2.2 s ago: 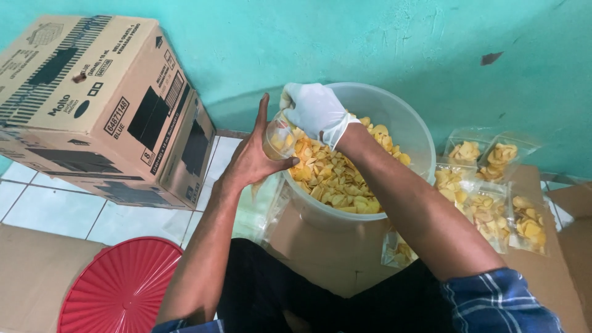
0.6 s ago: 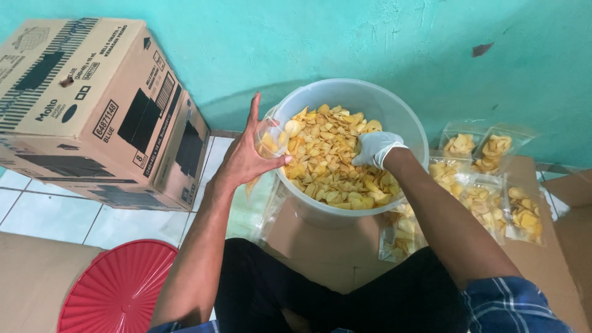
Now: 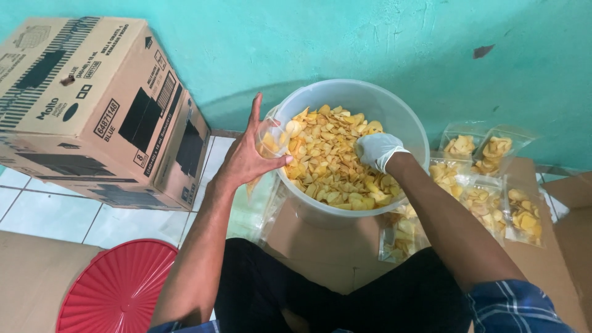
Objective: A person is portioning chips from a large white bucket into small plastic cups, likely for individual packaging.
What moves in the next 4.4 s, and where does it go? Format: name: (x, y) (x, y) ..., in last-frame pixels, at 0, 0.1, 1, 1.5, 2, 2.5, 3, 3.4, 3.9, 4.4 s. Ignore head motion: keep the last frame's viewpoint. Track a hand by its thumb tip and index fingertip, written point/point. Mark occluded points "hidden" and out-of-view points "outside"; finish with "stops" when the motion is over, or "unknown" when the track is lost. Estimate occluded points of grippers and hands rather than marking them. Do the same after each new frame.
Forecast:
small clear plastic bag of chips: (268, 147) (268, 147) (266, 148) (265, 149) (251, 163) (245, 174) (247, 174) (250, 158) (257, 156) (259, 161)
left hand: (290, 159)/(257, 96) (290, 158)/(257, 96) (288, 160)/(255, 96) (288, 158)/(253, 94) (281, 157)/(234, 87) (266, 172)/(219, 99) (272, 172)/(242, 105) (279, 167)/(266, 129) (283, 166)/(266, 127) (284, 175)/(268, 121)
right hand: (362, 159)/(363, 154) (364, 158)/(365, 154) (338, 111)/(347, 108) (274, 112)/(280, 110) (250, 129)/(254, 131) (250, 142)/(243, 137) (250, 140)/(236, 131) (272, 105)/(275, 105) (301, 144)/(295, 120) (288, 156)/(286, 148)

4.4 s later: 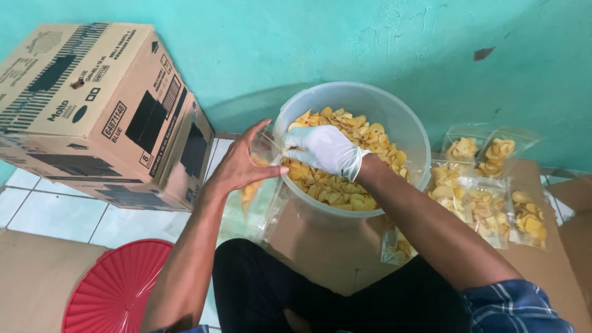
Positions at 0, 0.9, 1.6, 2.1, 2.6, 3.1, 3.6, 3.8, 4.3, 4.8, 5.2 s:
right hand: (290, 156)/(288, 148) (360, 139)/(363, 136) (345, 152)/(352, 148) (342, 150)/(350, 149) (349, 137)/(357, 136) (302, 118)/(307, 112) (269, 141)/(275, 132) (274, 130)/(277, 123) (322, 126)/(330, 124) (339, 153)/(351, 148) (343, 150)/(350, 146)

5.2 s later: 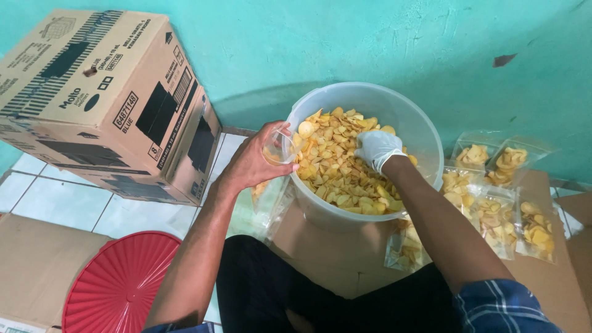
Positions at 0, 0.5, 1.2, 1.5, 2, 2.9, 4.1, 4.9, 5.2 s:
right hand: (355, 152)/(362, 148) (367, 134)/(377, 136) (357, 115)/(366, 113) (341, 109)/(352, 107) (303, 125)/(308, 121) (283, 146)/(292, 133) (351, 160)/(360, 152) (357, 149)/(363, 147) (355, 127)/(361, 127)

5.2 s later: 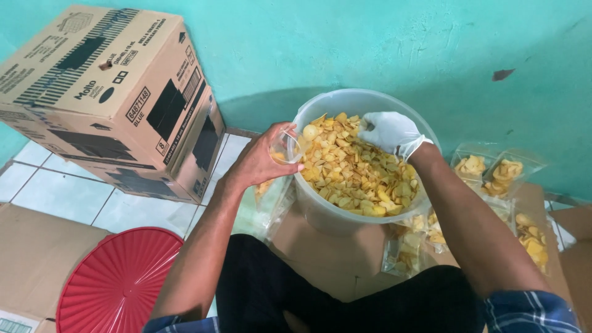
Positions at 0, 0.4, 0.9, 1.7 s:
right hand: (360, 133)/(365, 132) (321, 125)/(325, 123) (293, 139)/(299, 129) (327, 118)/(332, 113)

